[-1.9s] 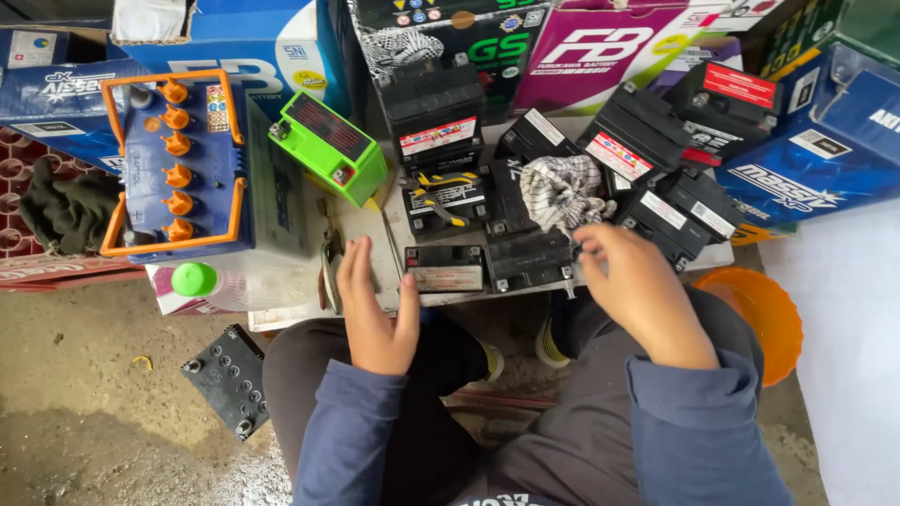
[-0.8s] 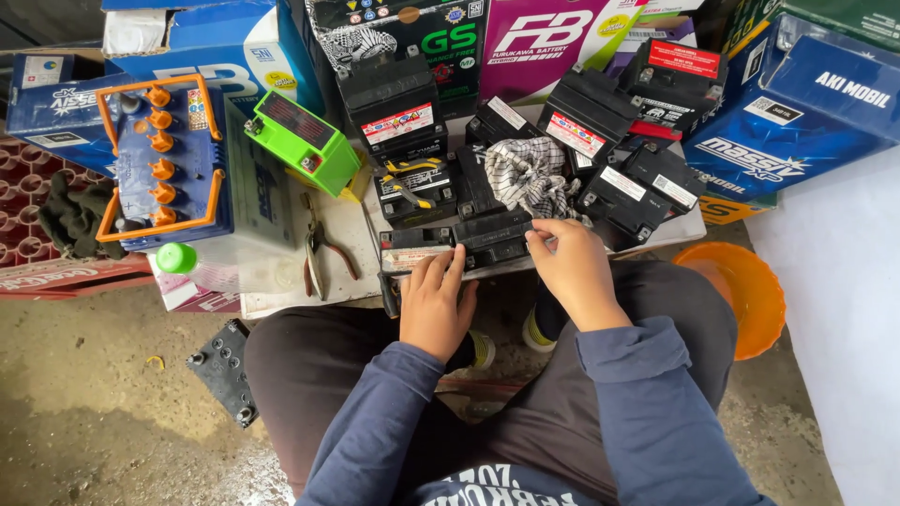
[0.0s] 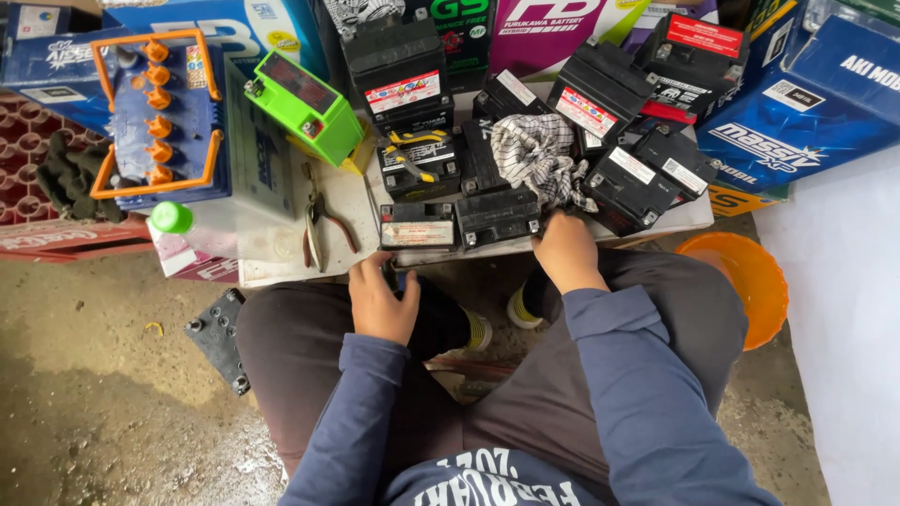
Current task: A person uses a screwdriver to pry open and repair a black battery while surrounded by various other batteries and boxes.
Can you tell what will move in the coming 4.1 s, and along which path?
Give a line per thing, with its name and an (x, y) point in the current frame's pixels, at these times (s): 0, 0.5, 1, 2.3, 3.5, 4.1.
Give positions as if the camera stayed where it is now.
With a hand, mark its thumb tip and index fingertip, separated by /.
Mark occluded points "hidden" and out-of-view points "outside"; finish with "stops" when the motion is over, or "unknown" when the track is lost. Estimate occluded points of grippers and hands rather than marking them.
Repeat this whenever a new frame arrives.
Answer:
white checkered cloth: (537, 156) (537, 156) (537, 156) (494, 196) (473, 208) (410, 238)
small glue tube: hidden (561, 234) (451, 288) (413, 266) (367, 281) hidden
screwdriver with black and orange handle: (382, 250) (372, 243) (361, 200) stops
left hand: (409, 274)/(387, 255) (384, 268)/(375, 254) (457, 307)/(466, 286) (419, 271)/(426, 256) (373, 286)/(381, 275) (411, 275)/(379, 234)
right hand: (539, 240)/(555, 231) (556, 253)/(566, 247) (466, 316)/(457, 278) (482, 227)/(483, 202) (432, 253)/(424, 232) (427, 255)/(432, 222)

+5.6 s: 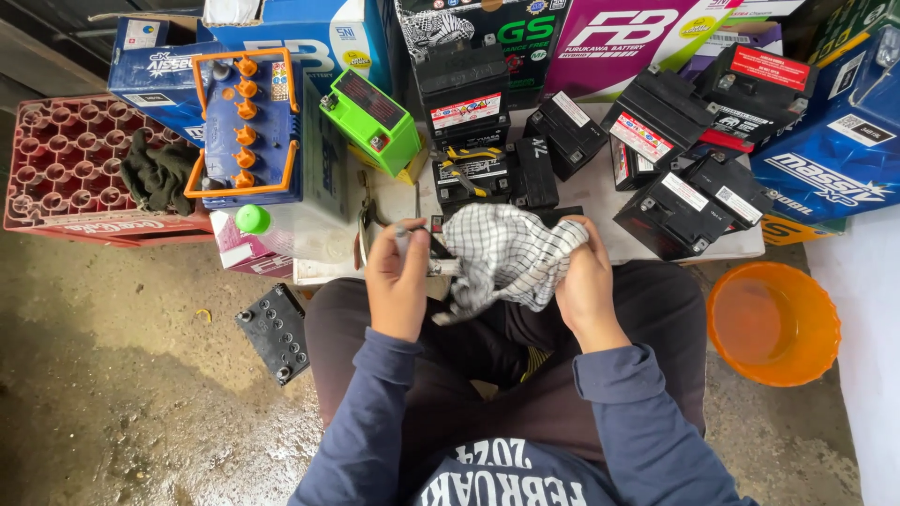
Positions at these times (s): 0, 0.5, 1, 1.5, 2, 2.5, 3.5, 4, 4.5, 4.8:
white checkered cloth: (506, 256) (577, 278) (743, 228) (599, 181) (604, 196) (618, 188) stops
small glue tube: (399, 239) (358, 235) (373, 244) (405, 242) (410, 245) (435, 243) (488, 233) (497, 228) (501, 223) (497, 220)
black battery cover strip: hidden (410, 243) (427, 253) (459, 254) (467, 250) (486, 246) (540, 220) stops
left hand: (425, 235)/(424, 224) (375, 225)/(389, 218) (393, 235)/(401, 243) (424, 235)/(428, 249) (432, 233)/(436, 243) (459, 232)/(459, 244) (512, 238)/(505, 239) (514, 236)/(507, 234) (518, 236)/(509, 235) (518, 236)/(503, 230)
right hand: (568, 239)/(557, 225) (645, 220)/(651, 237) (862, 224)/(823, 209) (582, 200)/(580, 213) (597, 233)/(599, 228) (601, 241)/(588, 216) (577, 236)/(575, 227) (581, 240)/(575, 230) (579, 235)/(578, 226) (578, 231)/(582, 216)

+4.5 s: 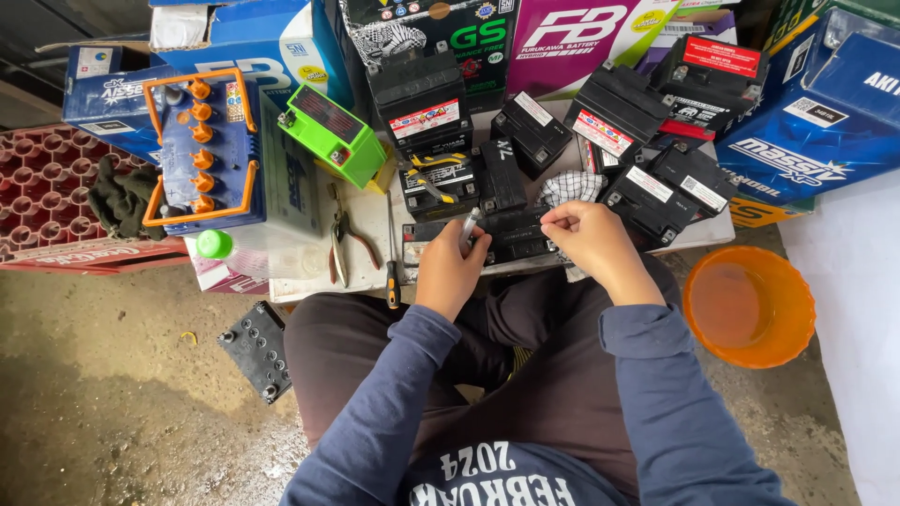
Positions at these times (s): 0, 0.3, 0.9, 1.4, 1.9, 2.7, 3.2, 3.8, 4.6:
small glue tube: (470, 226) (466, 224) (472, 223) (481, 216) (485, 217) (486, 220) (479, 226) (438, 244) (426, 257)
black battery marked 7X: (502, 174) (502, 174) (502, 174) (502, 174) (502, 174) (509, 168) (503, 167) (500, 167) (525, 204)
left hand: (487, 239)/(479, 238) (487, 239)/(473, 233) (488, 235)/(466, 221) (509, 229)/(469, 219) (510, 231)/(474, 222) (505, 237)/(477, 224) (502, 236)/(470, 219) (445, 254)/(455, 237) (436, 267)/(451, 253)
right hand: (548, 233)/(547, 224) (547, 229)/(551, 213) (547, 228)/(557, 206) (540, 227)/(547, 208) (539, 233)/(548, 210) (507, 197)/(526, 156) (483, 205)/(524, 148) (489, 202)/(525, 160) (540, 250)/(533, 169)

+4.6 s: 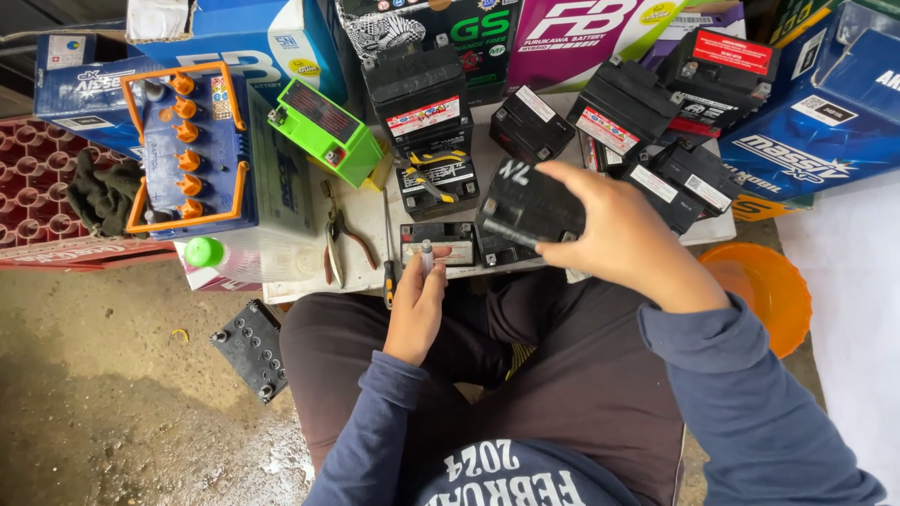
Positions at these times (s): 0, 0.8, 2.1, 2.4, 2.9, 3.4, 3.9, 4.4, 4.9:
black battery marked 7X: (532, 207) (524, 231) (529, 232) (529, 232) (529, 232) (529, 232) (529, 232) (529, 232) (538, 226)
screwdriver with black and orange handle: (388, 261) (388, 261) (388, 261) (388, 261) (388, 264) (394, 272) (422, 316) (600, 321) (623, 330)
left hand: (437, 268)/(452, 252) (395, 269)/(374, 231) (377, 263)/(363, 242) (378, 285)/(368, 261) (405, 291)/(374, 266) (399, 303)/(370, 277) (434, 360)/(395, 329) (542, 375)/(537, 327) (547, 279)/(528, 219)
right hand: (547, 254)/(540, 169) (542, 266)/(515, 198) (579, 279)/(623, 240) (588, 284)/(609, 254) (548, 300)/(550, 283) (552, 313)/(558, 292) (510, 375)/(512, 329) (573, 354)/(575, 322) (627, 370)/(635, 335)

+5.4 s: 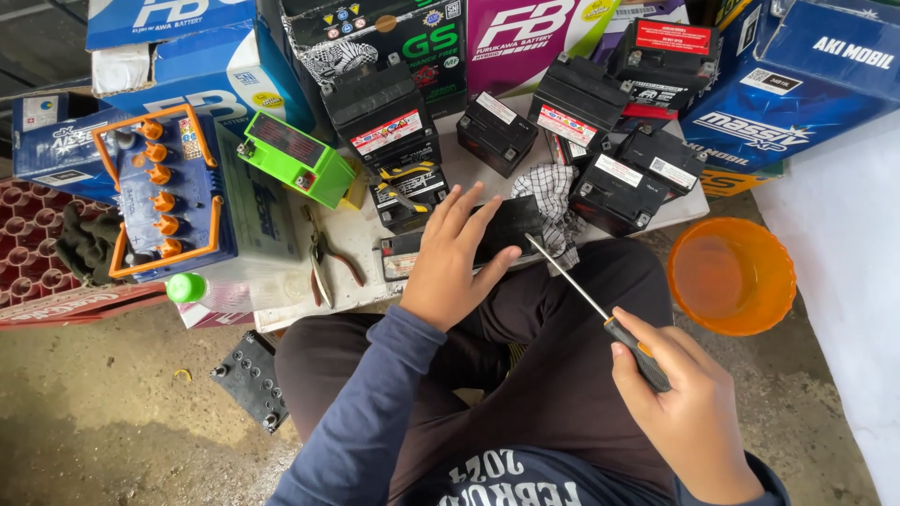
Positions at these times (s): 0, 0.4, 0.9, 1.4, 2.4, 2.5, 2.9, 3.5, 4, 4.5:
screwdriver with black and orange handle: (607, 319) (615, 316) (564, 332) (550, 329) (543, 336) (541, 337) (539, 339) (537, 336) (528, 304) (508, 337)
left hand: (516, 253)/(496, 199) (519, 261)/(482, 189) (486, 282)/(457, 211) stops
right hand: (621, 354)/(619, 314) (629, 352)/(624, 310) (573, 363)/(572, 327) (560, 357)/(553, 322) (553, 368)/(546, 331) (550, 366)/(545, 331) (549, 367)/(543, 332) (546, 363)/(539, 330) (534, 320)/(533, 305) (512, 361)/(513, 328)

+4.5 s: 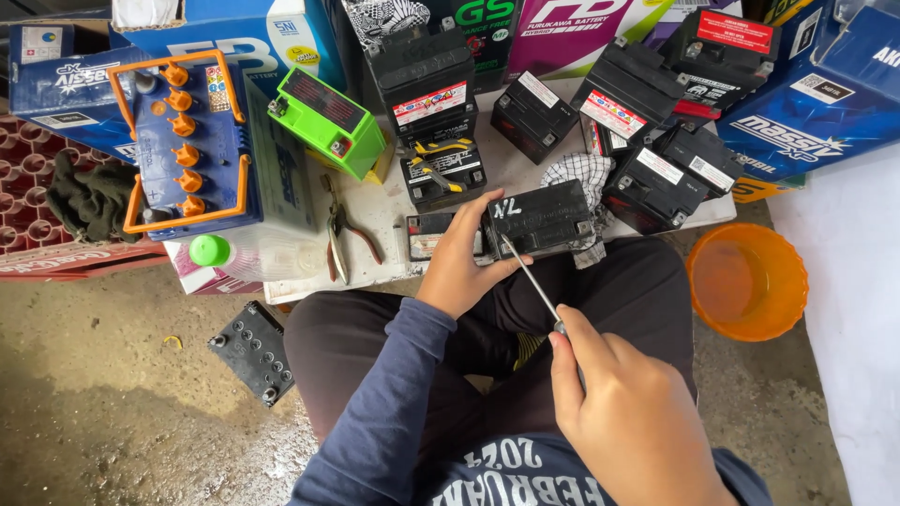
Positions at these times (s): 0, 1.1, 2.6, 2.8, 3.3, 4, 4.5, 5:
screwdriver with black and orange handle: (558, 323) (581, 322) (596, 304) (606, 303) (629, 297) (632, 271) (632, 290) (643, 266)
left hand: (528, 265)/(499, 191) (531, 259)/(493, 198) (539, 249)/(481, 206) (542, 250)/(482, 204) (539, 252)/(486, 195) stops
right hand: (565, 348)/(567, 314) (588, 343)/(587, 313) (600, 333)/(603, 302) (609, 324)/(609, 300) (631, 317)/(629, 292) (642, 284)/(637, 265) (636, 310)/(632, 286) (652, 285)/(644, 262)

